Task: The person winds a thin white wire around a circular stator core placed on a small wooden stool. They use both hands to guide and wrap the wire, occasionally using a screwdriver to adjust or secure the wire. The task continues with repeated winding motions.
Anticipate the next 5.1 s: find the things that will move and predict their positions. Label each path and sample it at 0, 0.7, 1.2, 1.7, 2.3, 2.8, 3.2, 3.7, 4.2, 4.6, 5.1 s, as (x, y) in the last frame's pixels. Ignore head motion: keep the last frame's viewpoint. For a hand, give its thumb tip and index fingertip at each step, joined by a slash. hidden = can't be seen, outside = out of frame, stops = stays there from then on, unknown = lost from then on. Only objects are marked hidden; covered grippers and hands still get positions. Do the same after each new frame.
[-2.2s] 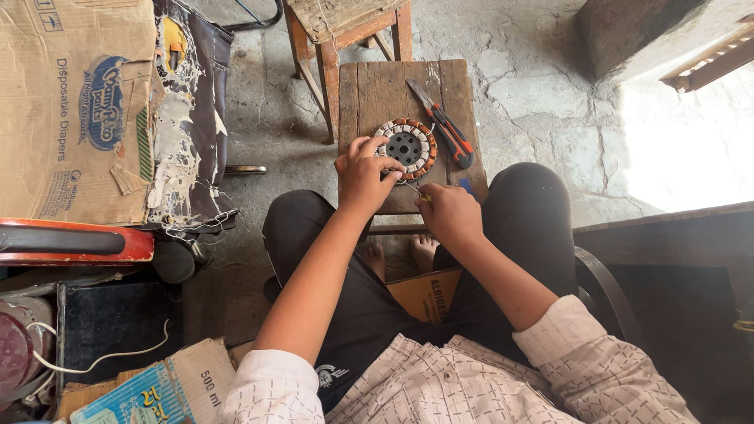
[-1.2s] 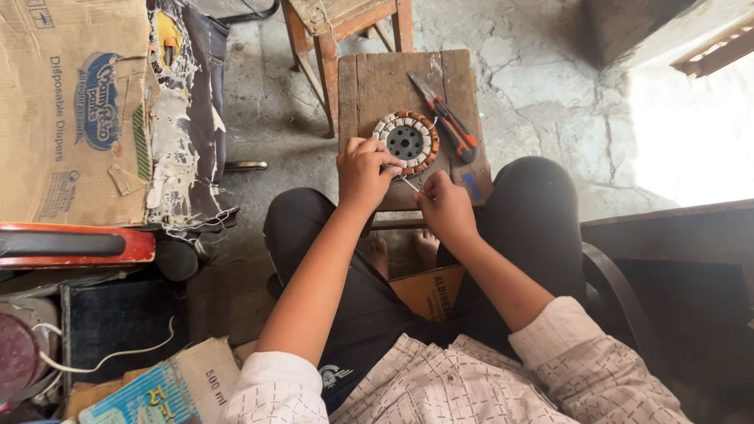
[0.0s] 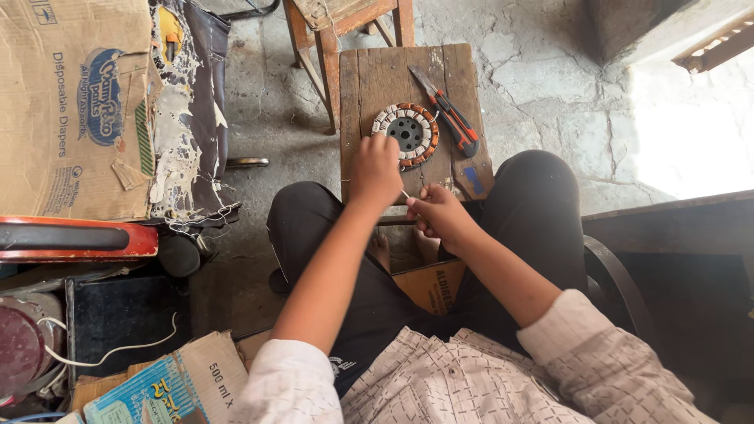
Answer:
yellow-handled screwdriver: (411, 200) (416, 182) (425, 181) (418, 175) (414, 180) (422, 181) (420, 175) (420, 182) (420, 178) (421, 175) (421, 171)
left hand: (393, 154)/(393, 151) (391, 153)/(380, 128) (394, 156)/(382, 131) (395, 157)/(384, 131) stops
right hand: (406, 200)/(419, 199) (409, 186)/(419, 182) (420, 182)/(429, 179) (416, 185)/(425, 181) (410, 185)/(418, 163) (416, 184)/(427, 178) (417, 181)/(426, 175) (414, 184)/(426, 176) (415, 166)/(417, 171) (425, 172)/(430, 169) (423, 170)/(428, 169)

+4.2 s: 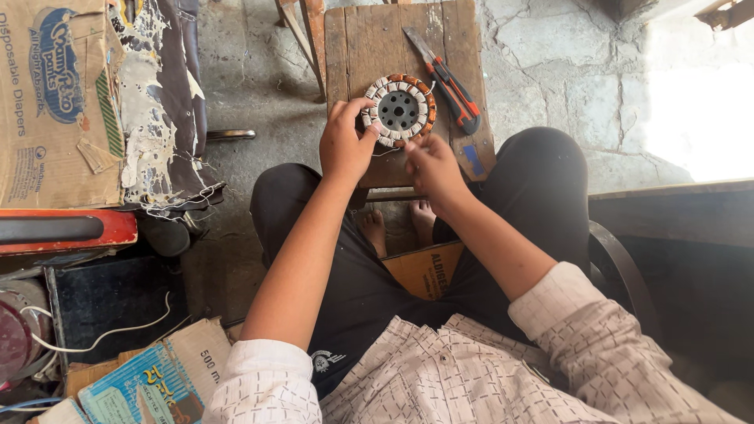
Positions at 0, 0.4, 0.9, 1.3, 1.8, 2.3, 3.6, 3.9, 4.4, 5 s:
yellow-handled screwdriver: (414, 155) (414, 152) (415, 148) (403, 155) (417, 145) (407, 159) (412, 147) (410, 145) (436, 134) (468, 121)
thin white wire: (386, 152) (386, 152) (386, 152) (386, 152) (386, 152) (386, 152) (390, 151) (391, 150) (404, 142) (427, 118)
left hand: (380, 127)/(371, 105) (385, 134)/(375, 110) (390, 139)/(374, 109) (391, 133)/(374, 108) (388, 136)/(374, 108) (390, 137)/(373, 109) (379, 120)/(366, 102) (380, 121)/(366, 100) stops
right hand: (408, 142)/(410, 147) (418, 149)/(424, 145) (416, 147)/(422, 145) (403, 156)/(404, 154) (421, 143)/(425, 138) (405, 158)/(408, 152) (413, 154)/(404, 144) (416, 149)/(406, 142) (447, 138)/(434, 130) (477, 129)/(492, 119)

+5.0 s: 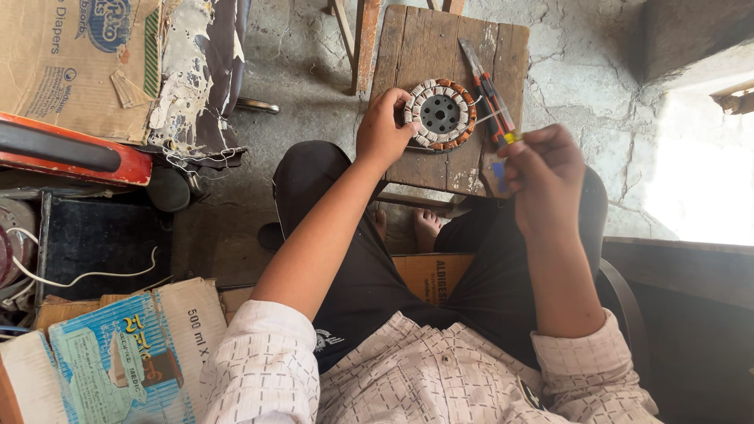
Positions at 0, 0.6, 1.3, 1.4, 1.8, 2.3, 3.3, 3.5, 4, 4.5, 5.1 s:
yellow-handled screwdriver: (508, 137) (745, 112) (569, 149) (553, 153) (452, 174) (448, 171) (585, 112) (599, 134) (625, 175) (488, 170) (467, 172)
thin white wire: (477, 122) (557, 129) (483, 142) (483, 143) (483, 143) (483, 143) (496, 128) (491, 137) (483, 143) (477, 135) (452, 126)
left hand: (417, 126)/(407, 100) (418, 126)/(408, 101) (420, 127)/(407, 102) (419, 127)/(407, 102) (418, 126)/(407, 102) (420, 127)/(408, 103) (420, 127)/(408, 102) (419, 125)/(409, 100) (441, 141)/(442, 135) (432, 123)/(430, 123) (428, 120)/(425, 117)
right hand: (515, 146)/(531, 139) (725, 145)/(742, 133) (693, 137)/(711, 118) (673, 143)/(690, 123) (458, 174)/(462, 163) (454, 172)/(463, 166) (611, 106)/(600, 110) outside (630, 180)/(634, 163) (486, 178)/(501, 178) (460, 156)/(463, 151)

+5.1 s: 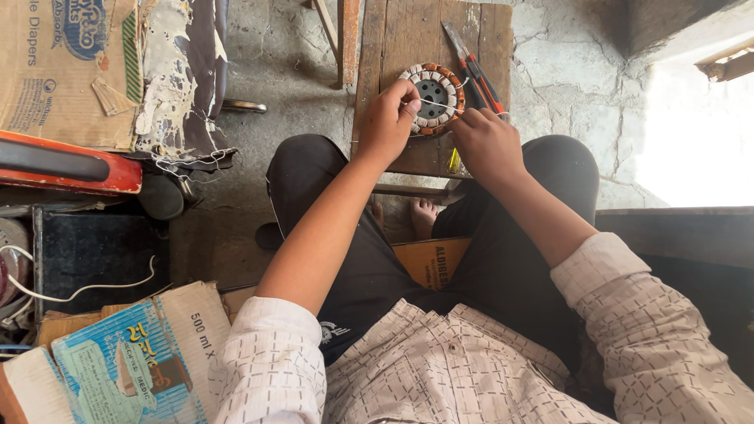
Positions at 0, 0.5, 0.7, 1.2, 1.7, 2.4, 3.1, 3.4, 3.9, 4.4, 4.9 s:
thin white wire: (442, 106) (463, 109) (467, 110) (442, 105) (464, 109) (455, 107) (438, 104) (439, 104) (439, 105) (438, 105) (456, 107)
right hand: (452, 136)/(455, 131) (582, 77)/(581, 78) (545, 100)/(560, 82) (452, 132)/(456, 128) (563, 93)/(572, 89) (499, 116)/(506, 122) (462, 121)/(461, 119) (470, 119)/(469, 119) (482, 117)/(479, 113) (473, 126)/(467, 120) (522, 96)/(519, 99)

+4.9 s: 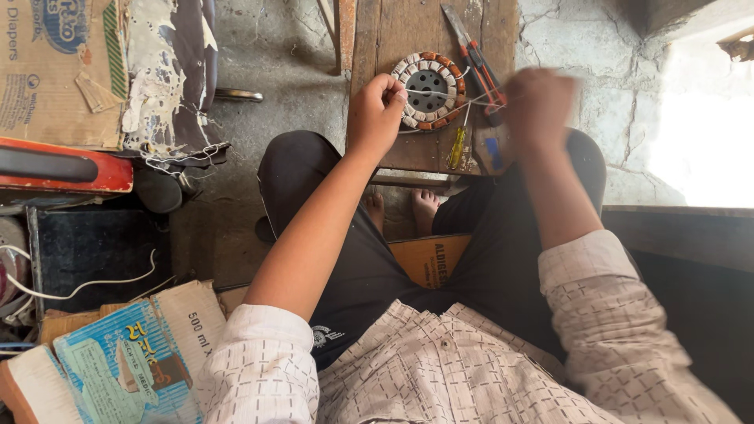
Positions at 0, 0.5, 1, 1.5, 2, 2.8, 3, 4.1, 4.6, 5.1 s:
yellow-handled screwdriver: (459, 141) (459, 141) (459, 141) (459, 141) (459, 141) (459, 141) (459, 141) (459, 141) (459, 141) (465, 160)
thin white wire: (454, 98) (435, 97) (465, 103) (453, 95) (434, 98) (460, 107) (441, 120) (436, 126) (427, 138) (442, 138)
left hand: (404, 91)/(400, 96) (404, 91)/(400, 96) (404, 91)/(400, 97) (405, 92)/(400, 98) (410, 96)/(407, 99) (412, 97)/(408, 99) (429, 113)/(428, 112) (409, 118)/(412, 118) (417, 123)/(412, 121) (410, 119)/(407, 117)
right hand: (524, 86)/(520, 89) (459, 121)/(458, 110) (566, 73)/(579, 60) (520, 93)/(525, 93) (448, 121)/(450, 87) (515, 90)/(528, 68) (449, 128)/(455, 98) (450, 133)/(454, 121) (452, 146)/(449, 147) (457, 136)/(478, 133)

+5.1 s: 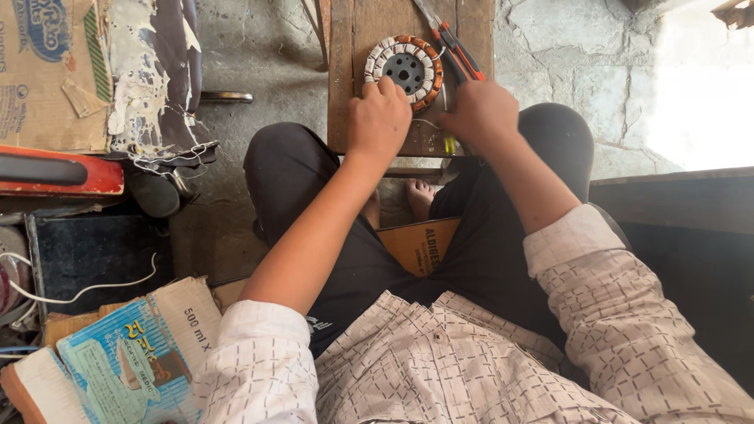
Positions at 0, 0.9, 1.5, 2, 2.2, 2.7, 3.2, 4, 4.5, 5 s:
yellow-handled screwdriver: (449, 141) (455, 104) (460, 69) (446, 65) (444, 54) stops
thin white wire: (426, 121) (416, 114) (449, 119) (436, 119) (407, 108) (404, 99) (410, 110) (418, 119) (391, 85) (393, 89)
left hand: (393, 104)/(389, 102) (396, 103)/(388, 101) (392, 102)/(386, 104) (397, 104)/(391, 102) (396, 104)/(390, 103) (394, 96)/(392, 95) (392, 107)/(391, 111) (373, 79)/(371, 83) (381, 80)/(378, 81) (386, 83)/(383, 86)
right hand: (443, 119)/(464, 115) (453, 108)/(448, 97) (474, 48)/(480, 46) (438, 73)/(435, 56) (408, 116)/(404, 100) (416, 90)/(420, 85) (415, 119)/(429, 117) (416, 98)/(416, 90) (404, 114)/(406, 113) (403, 111)/(405, 104)

